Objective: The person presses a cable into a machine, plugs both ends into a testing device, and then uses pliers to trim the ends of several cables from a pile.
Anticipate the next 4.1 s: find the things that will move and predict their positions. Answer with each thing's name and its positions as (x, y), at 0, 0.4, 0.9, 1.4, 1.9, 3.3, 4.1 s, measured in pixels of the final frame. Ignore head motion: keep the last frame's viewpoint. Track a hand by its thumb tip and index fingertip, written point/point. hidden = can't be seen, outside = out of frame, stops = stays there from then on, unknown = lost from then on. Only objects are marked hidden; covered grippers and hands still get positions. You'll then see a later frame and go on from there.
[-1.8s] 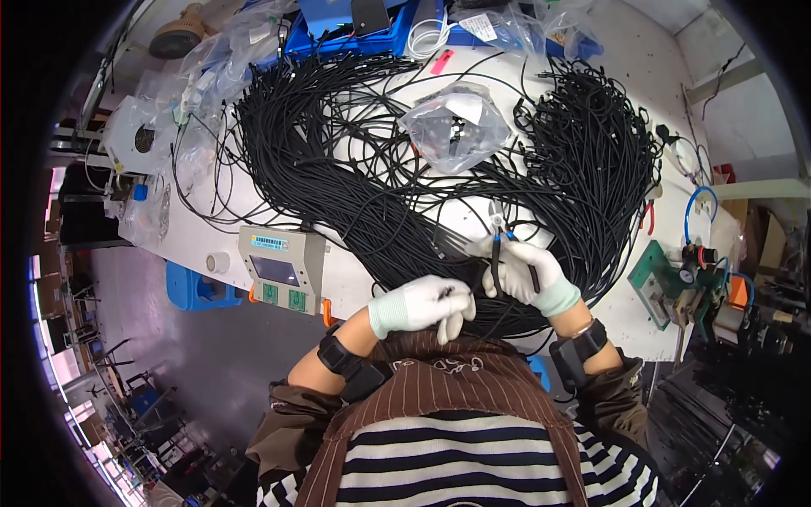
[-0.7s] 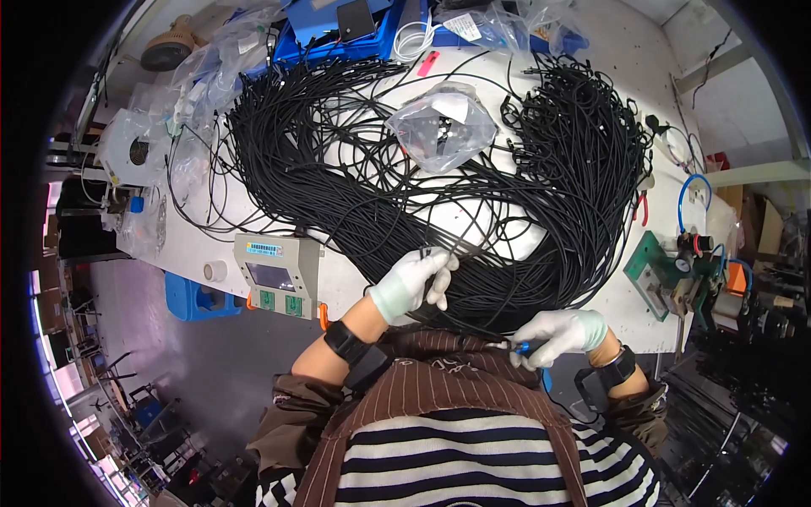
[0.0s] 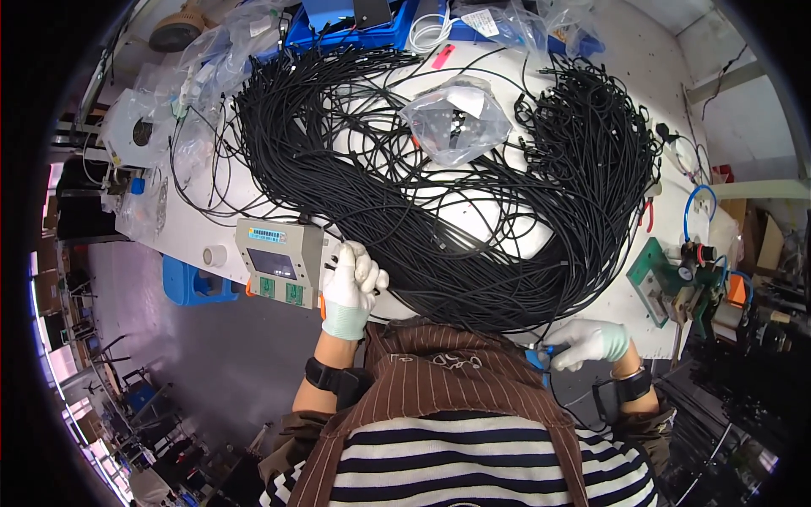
blue and black cutting pliers: (544, 354) (506, 196) (496, 189) (551, 272) (512, 354) (479, 192) (545, 202)
bunch of black cables: (360, 274) (387, 274) (273, 292) (318, 302) (382, 295) (430, 179) (428, 281)
left hand: (344, 243)/(364, 251) (387, 256)/(397, 263) (221, 260)/(235, 257) (248, 278)/(255, 283) (355, 237)/(394, 233) (444, 177)/(444, 187) (439, 278)/(443, 282)
right hand: (564, 362)/(553, 358) (515, 217)/(507, 193) (500, 208)/(501, 197) (563, 312)/(517, 266) (523, 372)/(495, 357) (474, 208)/(472, 176) (547, 211)/(544, 200)

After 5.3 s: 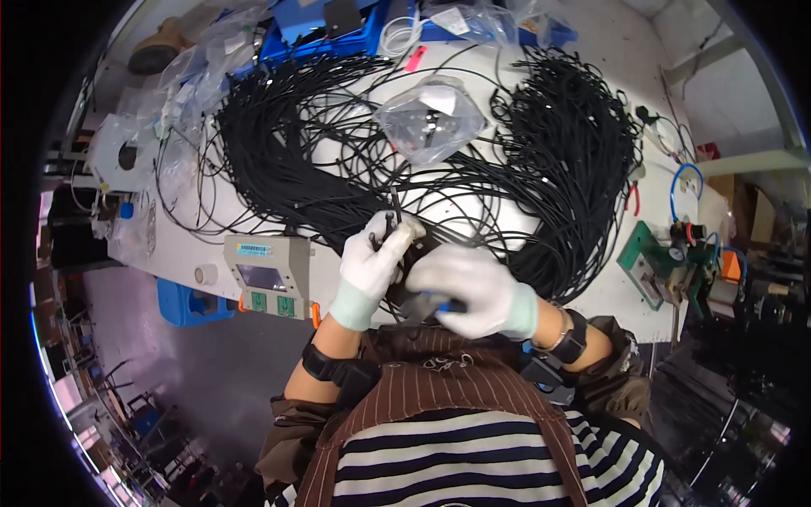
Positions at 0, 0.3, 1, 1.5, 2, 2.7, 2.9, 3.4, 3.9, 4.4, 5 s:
blue and black cutting pliers: (437, 305) (463, 226) (441, 165) (453, 162) (409, 208) (412, 249) (323, 150) (421, 345) (552, 294) (400, 235) (432, 238)
bunch of black cables: (390, 233) (398, 210) (412, 158) (310, 246) (346, 272) (344, 277) (340, 255) (334, 254) (293, 278) (298, 276) (369, 199)
left hand: (406, 223)/(415, 221) (410, 211)/(414, 199) (414, 165)/(410, 149) (325, 237)/(335, 249) (361, 264)/(373, 260) (366, 266)/(372, 281) (358, 250)/(363, 259) (326, 229)/(352, 227) (264, 256)/(288, 254) (298, 265)/(314, 261) (381, 185)/(404, 185)
right hand: (443, 302)/(419, 279) (464, 245)/(456, 205) (435, 178)/(438, 174) (447, 181)/(445, 178) (418, 226)/(410, 211) (414, 249)/(398, 226) (334, 166)/(304, 145) (423, 341)/(398, 333) (551, 317)/(547, 314) (425, 246)/(405, 221) (426, 269)/(418, 253)

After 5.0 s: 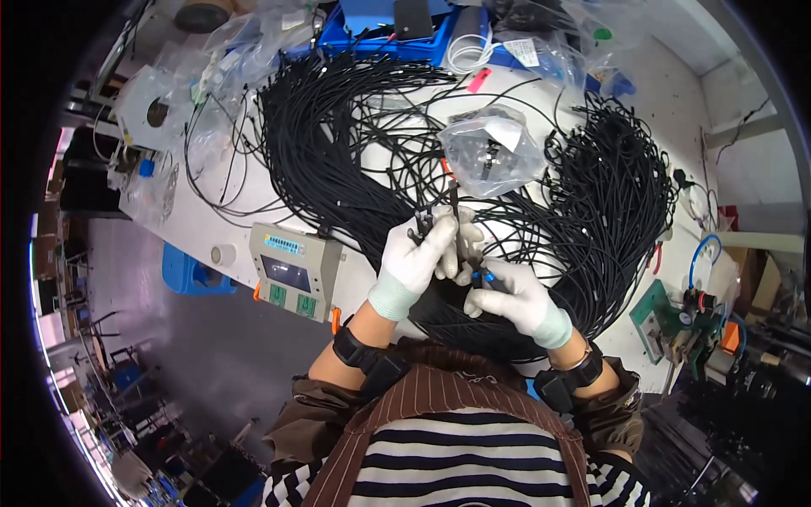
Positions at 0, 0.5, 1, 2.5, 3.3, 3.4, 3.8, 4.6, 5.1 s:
blue and black cutting pliers: (482, 275) (508, 228) (508, 221) (459, 253) (509, 230) (509, 229) (501, 212) (510, 214) (508, 217)
bunch of black cables: (430, 226) (451, 205) (462, 205) (391, 263) (453, 203) (453, 203) (458, 192) (462, 202) (460, 211)
left hand: (446, 215)/(465, 218) (464, 203)/(466, 207) (483, 203)/(480, 208) (414, 258)/(413, 246) (470, 208)/(468, 214) (471, 208)/(470, 213) (471, 196)/(471, 199) (473, 200)/(473, 183) (471, 214)/(479, 197)
right hand: (473, 305)/(464, 285) (504, 245)/(508, 211) (502, 235)/(504, 205) (451, 264)/(453, 248) (501, 240)/(505, 227) (497, 240)/(501, 230) (491, 216)/(494, 217) (500, 226)/(503, 223) (503, 220)/(488, 226)

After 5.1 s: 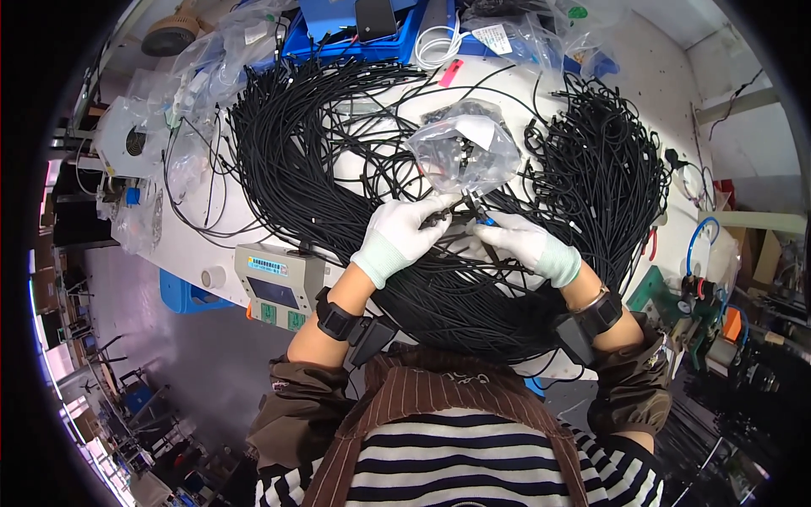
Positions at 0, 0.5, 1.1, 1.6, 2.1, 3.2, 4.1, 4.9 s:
blue and black cutting pliers: (485, 221) (460, 204) (397, 236) (401, 236) (478, 197) (478, 205) (385, 242) (402, 276)
bunch of black cables: (435, 218) (426, 193) (366, 334) (339, 294) (409, 217) (424, 198) (330, 253) (339, 273)
left hand: (446, 220)/(453, 201) (430, 199)/(429, 187) (384, 335)/(389, 339) (354, 288)/(370, 287) (427, 217)/(424, 218) (435, 200)/(428, 192) (339, 242)/(355, 243) (346, 257)/(366, 252)
right hand: (480, 225)/(465, 230) (458, 215)/(455, 221) (410, 242)/(400, 229) (411, 246)/(400, 228) (461, 225)/(448, 211) (471, 223)/(470, 214) (389, 252)/(390, 237) (409, 284)/(398, 258)

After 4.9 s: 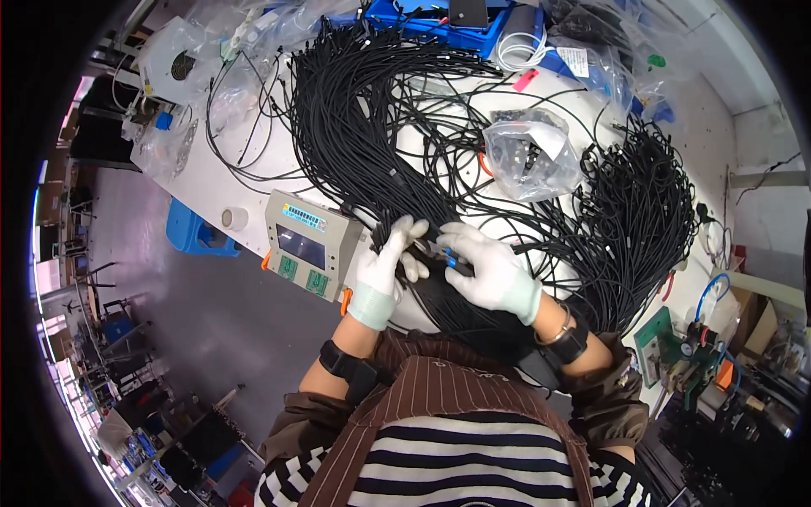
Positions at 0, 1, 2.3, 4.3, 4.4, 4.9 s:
blue and black cutting pliers: (449, 259) (540, 229) (567, 212) hidden hidden hidden
bunch of black cables: (387, 241) (493, 207) (415, 170) (385, 230) (386, 229) (395, 229)
clear plastic bag of connectors: (531, 157) (531, 157) (531, 157) (529, 154) (529, 152) (543, 142)
small bunch of black cables: hidden hidden hidden hidden (438, 136) (470, 136)
left hand: (400, 226)/(418, 227) (511, 214)/(506, 206) (440, 167)/(444, 185) (398, 223)/(404, 239) (400, 225)/(406, 238) (411, 224)/(419, 237)
right hand: (454, 268)/(448, 241) (525, 247)/(518, 231) (551, 220)/(542, 227) (473, 170)/(456, 156) (472, 166)/(454, 153) (479, 162)/(478, 146)

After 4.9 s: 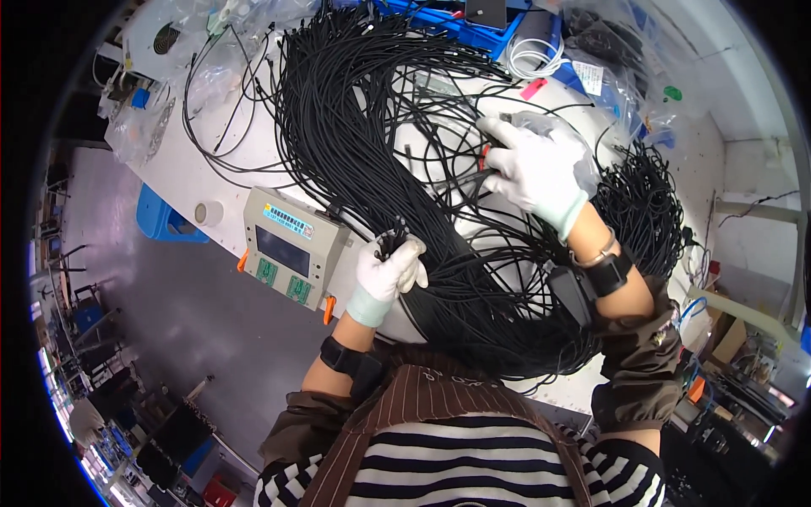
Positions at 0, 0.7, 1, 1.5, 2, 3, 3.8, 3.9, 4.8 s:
bunch of black cables: (392, 241) (391, 263) (435, 280) (487, 269) (472, 268) (439, 258) (420, 273) (463, 304) (454, 272)
small bunch of black cables: (482, 147) (531, 275) (524, 286) (530, 293) (571, 272) (617, 271) (581, 310) (536, 324) (509, 291)
left hand: (410, 237)/(416, 251) (417, 263)/(428, 268) (455, 287)/(457, 277) (499, 272)/(499, 253) (492, 276)/(487, 279) (453, 261)/(459, 269) (464, 292)/(469, 283) (476, 303)/(479, 295) (466, 294)/(462, 286)
right hand: (489, 176)/(489, 159) (535, 251)/(515, 275) (529, 263)/(507, 293) (524, 308)/(514, 327) (594, 248)/(566, 258) (634, 270)/(602, 268) (528, 308)/(516, 323) (485, 351)/(485, 361) (477, 340)/(473, 341)

